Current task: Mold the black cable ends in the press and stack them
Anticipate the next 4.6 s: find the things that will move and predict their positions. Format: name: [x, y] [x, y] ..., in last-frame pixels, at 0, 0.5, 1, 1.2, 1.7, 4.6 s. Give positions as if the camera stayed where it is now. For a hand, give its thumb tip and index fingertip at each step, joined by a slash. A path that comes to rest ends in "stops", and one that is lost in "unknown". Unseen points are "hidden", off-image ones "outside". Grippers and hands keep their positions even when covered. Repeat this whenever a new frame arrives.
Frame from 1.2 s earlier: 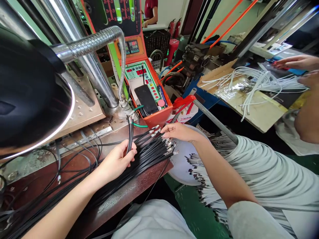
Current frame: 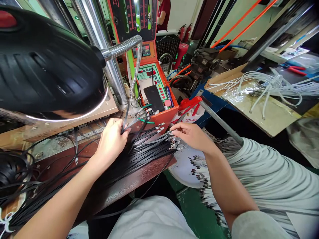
small bunch of flat black cables: [125, 120] [119, 133] [94, 160] [97, 145] [77, 149] [71, 133]
left hand: [128, 129]/[125, 132] [131, 139]/[129, 141] [107, 163]/[110, 163] [84, 143]/[90, 141] [67, 148]/[79, 141] [71, 116]/[76, 117]
right hand: [173, 132]/[169, 131] [166, 129]/[162, 123] [140, 179]/[134, 170] [139, 190]/[137, 177] [149, 158]/[148, 156] [151, 114]/[152, 113]

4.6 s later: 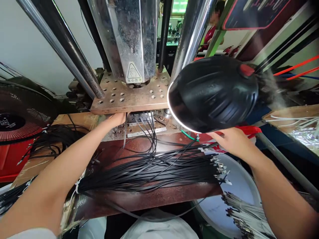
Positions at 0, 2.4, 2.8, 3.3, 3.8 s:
small bunch of flat black cables: hidden hidden [188, 153] [187, 143] [189, 133]
right hand: [208, 132]/[205, 130] [177, 176]/[175, 163] [185, 181]/[179, 173] [189, 192]/[180, 184] [186, 175]/[184, 166]

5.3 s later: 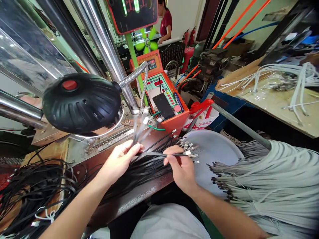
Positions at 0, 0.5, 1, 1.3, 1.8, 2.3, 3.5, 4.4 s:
small bunch of flat black cables: [145, 146] [168, 156] [162, 155] [158, 158] [160, 163] [161, 161] [160, 161] [163, 164]
right hand: [168, 154]/[165, 159] [172, 155]/[169, 155] [161, 158]/[155, 152] [161, 164]/[155, 156] [161, 167]/[158, 160] [160, 164]/[158, 160] [159, 164]/[159, 162] [156, 169]/[160, 162]

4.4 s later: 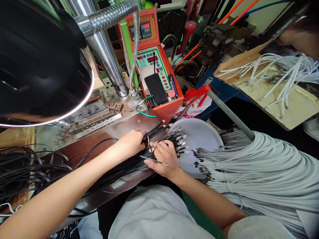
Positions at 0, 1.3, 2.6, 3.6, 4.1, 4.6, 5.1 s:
small bunch of flat black cables: [152, 153] hidden [167, 166] [179, 178] hidden hidden hidden
small bunch of flat black cables: hidden hidden hidden [134, 129] [134, 129] [134, 129] [120, 136]
left hand: [141, 142]/[142, 141] [81, 179]/[71, 152] [125, 192]/[135, 182] [160, 172]/[163, 171] unknown
right hand: [144, 159]/[149, 151] [156, 188]/[151, 183] [193, 162]/[193, 161] [203, 168]/[189, 161] [162, 156]/[158, 157] [157, 157]/[150, 154] [152, 159]/[142, 157]

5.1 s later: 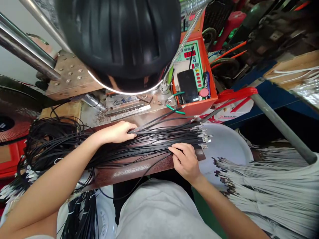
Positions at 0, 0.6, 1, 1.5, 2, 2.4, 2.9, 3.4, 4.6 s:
small bunch of flat black cables: [147, 125] [167, 126] [167, 133] [157, 142] [172, 140] [185, 128] [206, 123] [142, 133] [141, 122]
slotted metal jig bar: [131, 112] [131, 112] [131, 112] [131, 112] [131, 112] [131, 112] [131, 112] [129, 114] [133, 122]
left hand: [136, 135]/[137, 135] [181, 135]/[175, 135] [171, 140]/[169, 150] [156, 150]/[162, 155] [156, 165]/[155, 141] [57, 145]/[78, 143] [61, 123]/[63, 122] [137, 134]/[145, 132] [99, 120]/[97, 106]
right hand: [176, 153]/[168, 148] [146, 150]/[146, 139] [173, 136]/[169, 134] [161, 142]/[155, 136] [151, 143]/[152, 145] [167, 129]/[170, 133] [185, 123]/[186, 126] [145, 114]/[141, 110] [136, 115]/[136, 117]

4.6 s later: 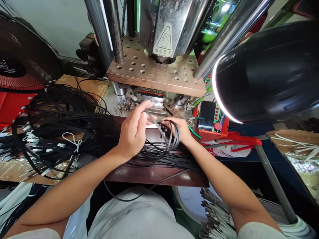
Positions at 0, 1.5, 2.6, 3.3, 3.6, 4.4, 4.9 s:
small bunch of flat black cables: [164, 130] [167, 130] [171, 135] [169, 135] [169, 136] stops
slotted metal jig bar: [154, 125] [159, 124] [165, 125] stops
left hand: [147, 116]/[151, 102] [156, 124]/[161, 120] [162, 126]/[164, 126] [161, 126]/[164, 125] [157, 125]/[161, 125] stops
right hand: [163, 122]/[160, 123] [170, 122]/[167, 119] [173, 124]/[170, 122] [171, 126]/[167, 125] [172, 126]/[166, 125] [175, 125]/[170, 124] [173, 125]/[171, 128]

